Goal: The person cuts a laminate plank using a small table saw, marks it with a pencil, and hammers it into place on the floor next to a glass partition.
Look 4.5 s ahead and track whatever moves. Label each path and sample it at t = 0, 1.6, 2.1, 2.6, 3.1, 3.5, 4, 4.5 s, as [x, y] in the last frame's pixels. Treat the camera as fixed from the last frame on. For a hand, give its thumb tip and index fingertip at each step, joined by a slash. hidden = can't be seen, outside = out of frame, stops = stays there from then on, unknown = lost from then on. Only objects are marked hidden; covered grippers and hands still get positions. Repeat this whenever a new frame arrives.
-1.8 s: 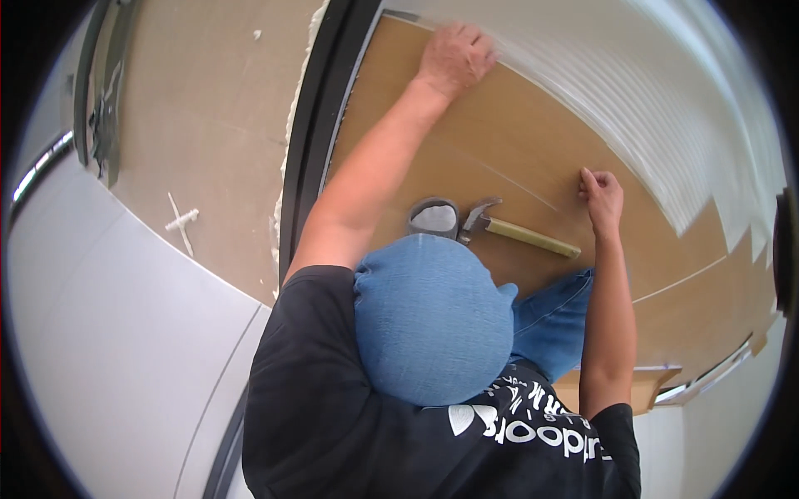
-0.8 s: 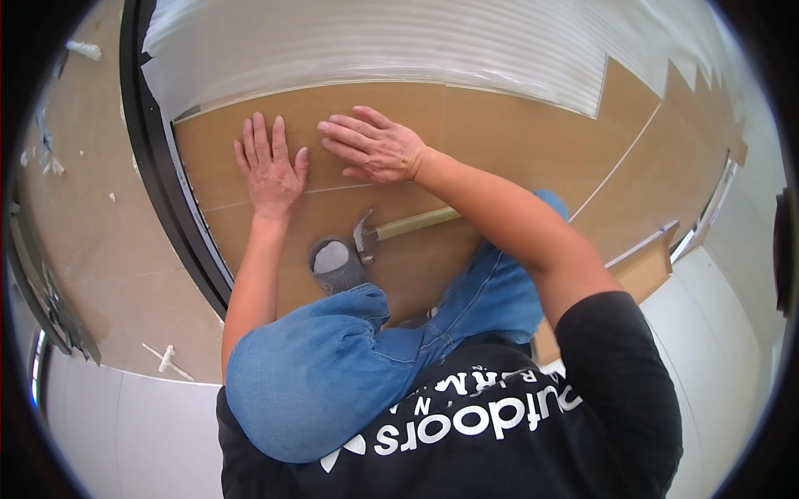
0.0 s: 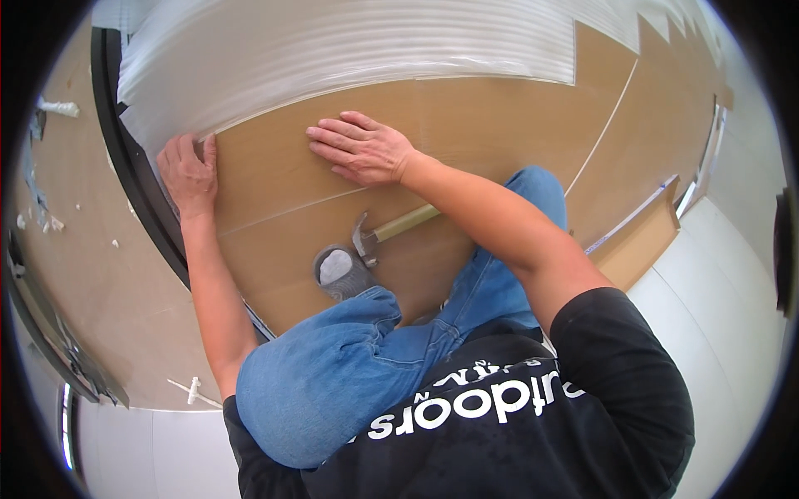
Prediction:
short wood-look laminate plank: [306, 150] [268, 165] [280, 154] [284, 153] [281, 160] [302, 161] [296, 178] [296, 178]
claw hammer with yellowish handle: [397, 226] [397, 226] [397, 226] [397, 226] [397, 226] [397, 226] [406, 211] [415, 213]
left hand: [212, 137]/[196, 136] [215, 137]/[204, 139] [245, 161]/[213, 141] [259, 161]/[223, 139] [271, 163]/[234, 137] [266, 159]/[237, 133] [321, 308]/[301, 293] [342, 362]/[327, 344]
right hand: [336, 167]/[316, 144] [375, 99]/[373, 82] [252, 206]/[222, 173] [259, 199]/[231, 167] [329, 133]/[313, 102] [340, 266]/[323, 257] [430, 203]/[419, 193] [432, 207]/[419, 198]

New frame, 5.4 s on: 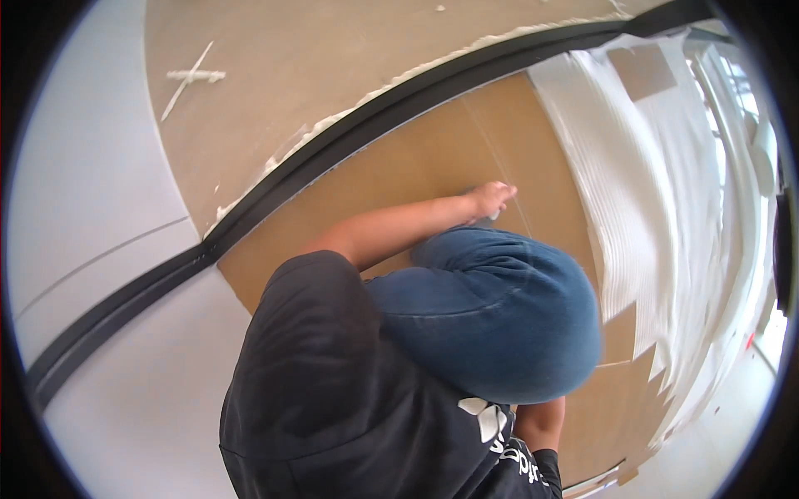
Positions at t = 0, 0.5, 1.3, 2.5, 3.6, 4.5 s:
short wood-look laminate plank: [539, 168] [539, 168] [536, 170] [565, 201] [544, 158] [527, 155]
left hand: [514, 188]/[512, 193] [475, 127]/[466, 141] [472, 142]/[472, 145] [485, 146]/[488, 148] [477, 115]/[480, 116] [464, 118]/[467, 116]
right hand: [545, 274]/[551, 268] [552, 229]/[545, 232] [551, 228]/[542, 235] [572, 278]/[575, 275] [556, 231]/[556, 230] [577, 230]/[578, 231]

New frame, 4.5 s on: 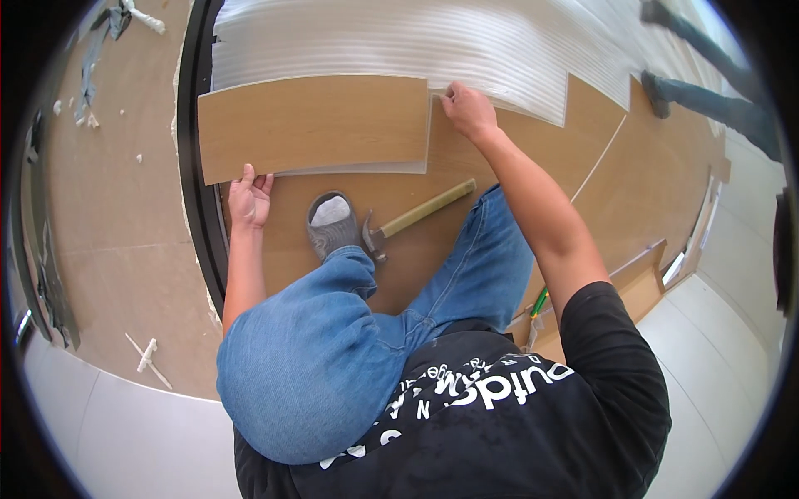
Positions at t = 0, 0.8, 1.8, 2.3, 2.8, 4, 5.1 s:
short wood-look laminate plank: [312, 124] [316, 131] [317, 131] [307, 132] [307, 129] [293, 131] hidden
left hand: [248, 165]/[250, 157] [251, 172]/[252, 162] [256, 168]/[262, 162] [266, 164]/[271, 163] [270, 161]/[281, 163] [254, 165]/[269, 157] outside
right hand: [446, 95]/[451, 93] [439, 85]/[440, 78] [434, 69]/[436, 67] [389, 94]/[389, 82] [390, 104]/[389, 81] [380, 110]/[381, 80] unknown

